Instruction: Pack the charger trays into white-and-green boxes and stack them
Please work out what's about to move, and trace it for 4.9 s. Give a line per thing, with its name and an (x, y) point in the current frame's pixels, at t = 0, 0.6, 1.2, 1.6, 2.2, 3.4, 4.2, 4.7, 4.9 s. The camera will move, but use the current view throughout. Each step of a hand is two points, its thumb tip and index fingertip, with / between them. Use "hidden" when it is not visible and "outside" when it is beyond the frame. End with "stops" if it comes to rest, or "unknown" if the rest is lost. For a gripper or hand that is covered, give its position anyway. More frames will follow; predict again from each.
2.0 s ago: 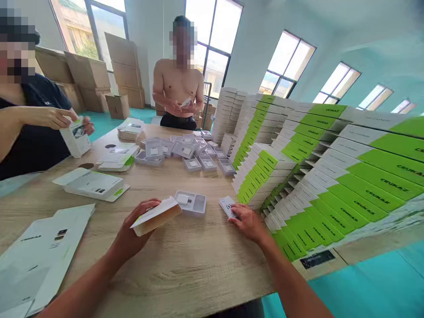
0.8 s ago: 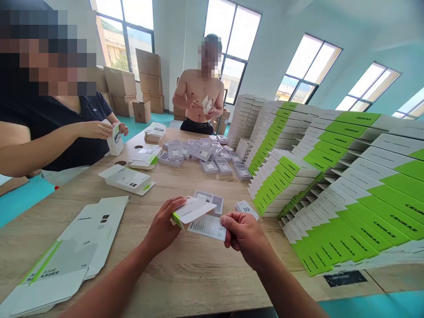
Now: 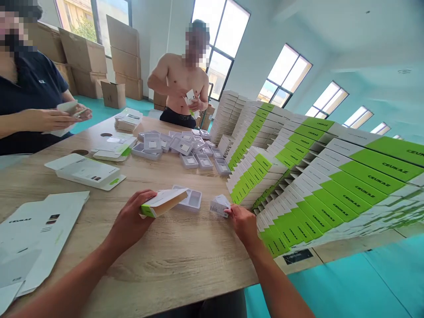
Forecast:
white-and-green box: (164, 202) (165, 203) (168, 208) (161, 201) (167, 214) (176, 225) (156, 229) (170, 248) (173, 255)
clear plastic charger tray: (189, 199) (189, 199) (189, 199) (189, 206) (192, 265) (214, 264) (205, 265) (214, 273) (219, 279)
small white instruction leaflet: (221, 205) (226, 206) (185, 217) hidden hidden hidden hidden hidden hidden
left hand: (154, 209)/(157, 195) (154, 209)/(157, 196) (158, 213)/(162, 199) (152, 209)/(156, 193) (157, 218)/(164, 204) (162, 224)/(176, 210) (125, 251)/(174, 204) (142, 270)/(185, 227) (148, 284)/(189, 232)
right hand: (227, 207)/(229, 212) (234, 196)/(238, 204) (188, 206)/(192, 207) (198, 221)/(190, 219) (214, 301)/(209, 288) (215, 286)/(227, 278) (205, 295)/(227, 285) outside/(234, 241) outside/(227, 256)

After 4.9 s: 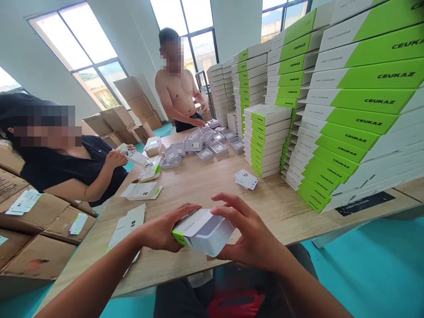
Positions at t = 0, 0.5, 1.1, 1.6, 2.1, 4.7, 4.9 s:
white-and-green box: (194, 227) (194, 225) (203, 224) (205, 240) (204, 251) (257, 107) (263, 106)
clear plastic charger tray: (213, 234) (215, 228) (203, 215) (199, 240) hidden hidden hidden
left hand: (182, 247)/(202, 209) (173, 244)/(190, 210) (200, 232)/(200, 212) (191, 257)/(190, 242) (180, 267)/(185, 260) unknown
right hand: (208, 264)/(210, 216) (205, 244)/(220, 224) (218, 229)/(224, 203) (221, 250)/(212, 237) (218, 259)/(208, 257) (244, 118)/(251, 111) (215, 190)/(215, 185)

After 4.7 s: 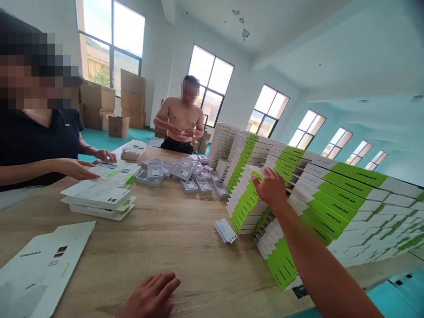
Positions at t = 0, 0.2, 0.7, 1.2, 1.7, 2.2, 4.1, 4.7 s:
white-and-green box: (98, 193) (98, 193) (111, 193) (150, 217) (206, 252) (198, 234) (162, 211) (173, 232)
clear plastic charger tray: hidden hidden hidden hidden hidden (204, 187) (191, 187) (190, 249)
right hand: (253, 180)/(257, 177) (207, 236)/(207, 229) (192, 256)/(190, 261) (192, 256)/(190, 262) (192, 277)/(190, 232) (209, 251)/(211, 226) (187, 196)/(188, 190) (195, 269)/(188, 240)

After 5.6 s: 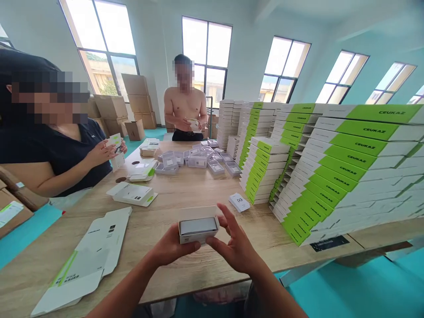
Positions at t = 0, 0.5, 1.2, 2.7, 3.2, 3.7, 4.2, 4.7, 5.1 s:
white-and-green box: (199, 227) (209, 261) (208, 264) (268, 143) (274, 139) stops
white-and-green box: (132, 193) (132, 193) (132, 193) (132, 193) (135, 193) (187, 226) (181, 214) (184, 215) (187, 216)
clear plastic charger tray: (199, 226) (207, 261) hidden hidden hidden hidden hidden hidden hidden
small white instruction leaflet: (239, 202) (239, 202) (239, 202) (239, 202) (239, 202) (239, 202) (239, 201) (239, 199) (217, 212)
left hand: (202, 243)/(205, 224) (191, 275)/(198, 263) (197, 271)/(202, 260) (202, 262)/(211, 252) (151, 192)/(152, 190) (169, 239)/(198, 221) (178, 225)/(186, 204) unknown
right hand: (209, 240)/(218, 204) (225, 270)/(218, 262) (217, 265)/(216, 264) (256, 157)/(257, 148) (222, 220)/(220, 221) (246, 215)/(238, 201) (246, 208)/(242, 208) (245, 199)/(242, 200) (229, 209)/(222, 205)

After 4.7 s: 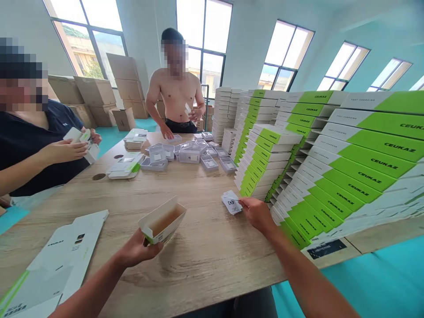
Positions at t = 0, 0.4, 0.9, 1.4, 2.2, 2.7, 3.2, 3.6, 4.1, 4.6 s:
white-and-green box: (168, 222) (170, 225) (167, 226) (160, 214) (153, 222) (167, 232) (171, 245) (188, 267) (195, 290) (196, 291)
clear plastic charger tray: (209, 163) (209, 163) (209, 163) (209, 163) (198, 218) (200, 266) (188, 258) (189, 250) (197, 282) hidden
small white instruction leaflet: (233, 201) (204, 227) hidden hidden hidden hidden hidden hidden hidden hidden
right hand: (240, 202)/(236, 203) (221, 223)/(212, 219) (164, 240)/(161, 224) (194, 180)/(192, 177) (195, 234)/(189, 210) (214, 297)/(193, 267) (176, 283)/(184, 249) (204, 286)/(211, 249) (215, 299)/(211, 292) (206, 310)/(204, 306)

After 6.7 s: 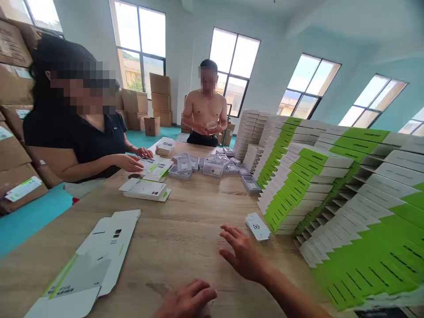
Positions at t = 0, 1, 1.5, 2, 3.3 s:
white-and-green box: (146, 188) (181, 213) (207, 237) (211, 236) (199, 222)
small white instruction leaflet: (257, 226) (256, 222) (257, 224) (260, 236) hidden
right hand: (224, 245)/(221, 233) (250, 233)/(249, 228) (261, 234)/(256, 236) (273, 241)/(265, 236) (186, 169)/(176, 167)

